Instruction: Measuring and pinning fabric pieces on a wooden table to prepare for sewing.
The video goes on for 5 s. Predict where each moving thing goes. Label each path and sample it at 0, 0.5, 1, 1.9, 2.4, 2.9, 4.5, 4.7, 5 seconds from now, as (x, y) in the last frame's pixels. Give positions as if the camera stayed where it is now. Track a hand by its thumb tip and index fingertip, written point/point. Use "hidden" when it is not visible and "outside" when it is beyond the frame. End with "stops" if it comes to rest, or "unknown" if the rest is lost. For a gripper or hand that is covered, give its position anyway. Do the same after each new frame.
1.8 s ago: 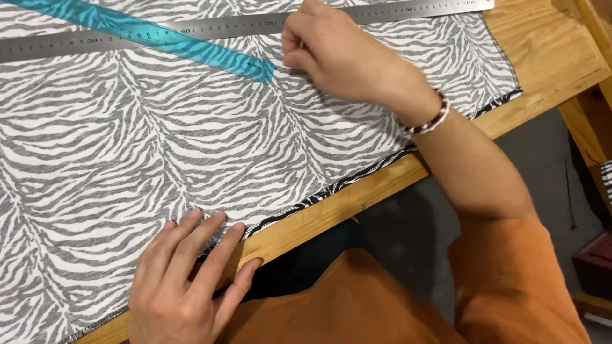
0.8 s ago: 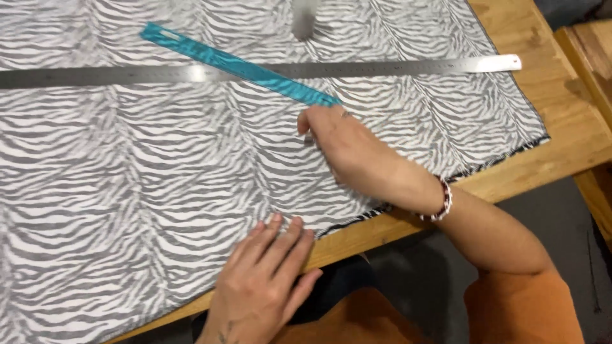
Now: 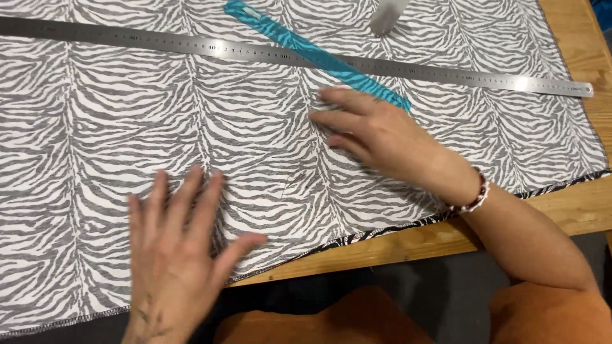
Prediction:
teal plastic ruler: (318, 56) (318, 56) (318, 56) (318, 56) (318, 56) (318, 56) hidden hidden (220, 169)
zebra-print fabric: (277, 119) (279, 119) (281, 120) (292, 136) (290, 140) (290, 140) (286, 134) stops
left hand: (264, 246)/(219, 171) (252, 236)/(214, 175) (288, 283)/(268, 256) (277, 255)/(268, 249) (230, 279)/(249, 268) (217, 274)/(228, 265) (193, 292)/(204, 279) (180, 285)/(202, 278) (193, 285)/(201, 281)
right hand: (327, 142)/(311, 115) (343, 148)/(324, 112) (330, 180)/(320, 158) (318, 275)/(314, 253) (290, 292)/(297, 256) (290, 287)/(292, 258) unknown

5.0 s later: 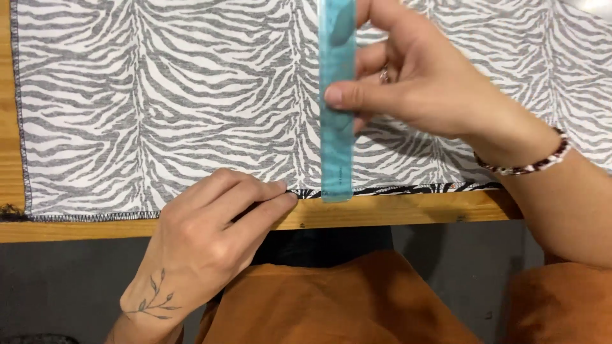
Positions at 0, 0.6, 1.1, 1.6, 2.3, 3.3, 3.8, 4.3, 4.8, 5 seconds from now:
teal plastic ruler: (338, 62) (330, 68) (332, 65) (332, 62) outside stops
zebra-print fabric: (349, 67) (341, 73) (341, 68) (335, 66) (361, 52) (387, 34) (383, 36) (380, 37) stops
blue-headed sewing pin: hidden hidden hidden hidden hidden (398, 165) (366, 198) (353, 196) (349, 196) (347, 197)
left hand: (281, 200)/(291, 196) (286, 202)/(302, 194) (283, 204)/(302, 193) (286, 201)/(302, 190) (314, 222)/(319, 202) (323, 223)/(324, 201) (322, 224)/(324, 201) (325, 224)/(315, 201) (329, 224)/(326, 200) (332, 224)/(331, 200)
right hand: (331, 92)/(333, 51) (322, 119)/(325, 77) (323, 118)/(333, 77) (326, 120)/(337, 79) (426, 96)/(431, 78) (401, 162)/(400, 158) (377, 204)/(371, 200) (366, 200)/(362, 204) (355, 197)/(353, 196) (354, 197)/(353, 196)

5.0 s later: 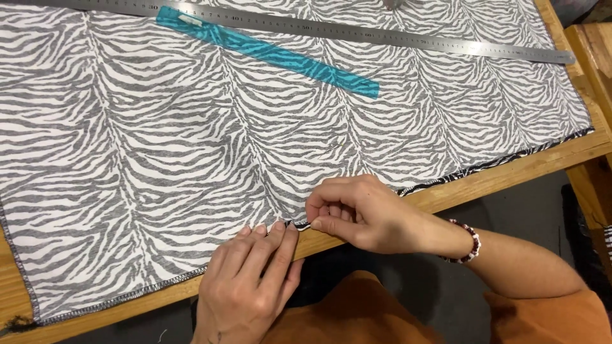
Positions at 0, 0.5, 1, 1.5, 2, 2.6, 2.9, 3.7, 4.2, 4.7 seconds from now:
zebra-print fabric: (296, 100) (297, 103) (299, 104) (307, 105) (303, 106) (290, 116) (284, 115) (281, 119) (287, 112) (282, 124)
left hand: (301, 251)/(294, 231) (302, 252)/(294, 232) (299, 251)/(294, 231) (302, 258)/(286, 238) (296, 258)/(289, 235) (247, 251)/(248, 235) (241, 240)/(236, 234) (164, 260)/(190, 254) (165, 259)/(191, 253) (132, 267)/(177, 260)
right hand: (313, 223)/(312, 223) (310, 225)/(344, 214) (304, 226)/(353, 216) (348, 181)/(362, 141) (380, 167)/(395, 117) (364, 174)/(377, 145) (289, 258)/(277, 248) (257, 269)/(252, 244) (244, 273)/(239, 242) (238, 272)/(236, 243)

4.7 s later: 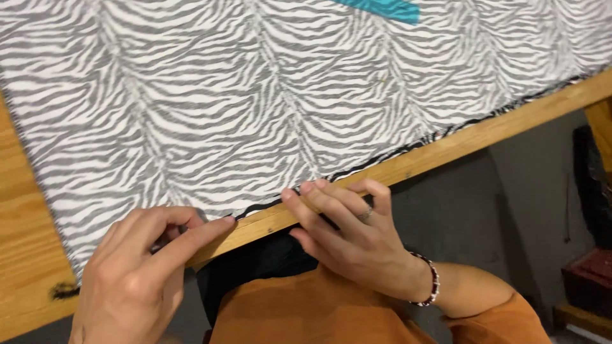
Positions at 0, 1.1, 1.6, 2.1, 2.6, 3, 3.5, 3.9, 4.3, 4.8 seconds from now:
teal plastic ruler: (378, 6) (378, 6) (346, 22) (315, 37) (224, 96) (221, 94) stops
zebra-print fabric: (325, 57) (323, 53) (314, 53) (305, 61) (299, 65) (272, 68) stops
left hand: (182, 229)/(227, 218) (259, 252)/(262, 211) (251, 226)/(259, 212) (248, 227)/(254, 216) (248, 240)/(244, 230) (232, 245)/(242, 228) (234, 246)/(243, 228) (238, 242)/(244, 228) (233, 250)/(215, 237) (179, 251)/(200, 238)
right hand: (289, 227)/(285, 196) (299, 217)/(293, 193) unknown

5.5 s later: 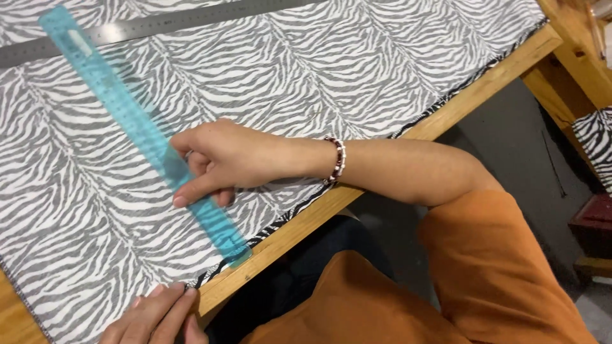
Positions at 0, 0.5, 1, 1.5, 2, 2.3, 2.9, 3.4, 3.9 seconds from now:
teal plastic ruler: (145, 136) (146, 158) (137, 177) (140, 174) (142, 175) (147, 168) (140, 55) stops
zebra-print fabric: (239, 96) (215, 109) (192, 137) (209, 125) (211, 122) (213, 119) (230, 93) (236, 99) (223, 108)
yellow-headed sewing pin: hidden hidden hidden hidden hidden hidden (307, 118) (311, 115) (214, 272)
left hand: (183, 312)/(193, 291) (211, 304)/(188, 298) (189, 315)/(180, 305) (204, 303)/(183, 296) (204, 299)/(184, 294) (209, 300)/(187, 293) (216, 295)/(195, 295) (220, 295)/(195, 295) (212, 303)/(191, 290)
right hand: (176, 209)/(201, 173) (170, 205)/(166, 190) (163, 219)/(148, 202) (164, 217)/(177, 192) (166, 218)/(185, 188) (165, 210)/(157, 196) (306, 109)/(303, 94) (314, 110)/(320, 111) (223, 270)/(224, 270)

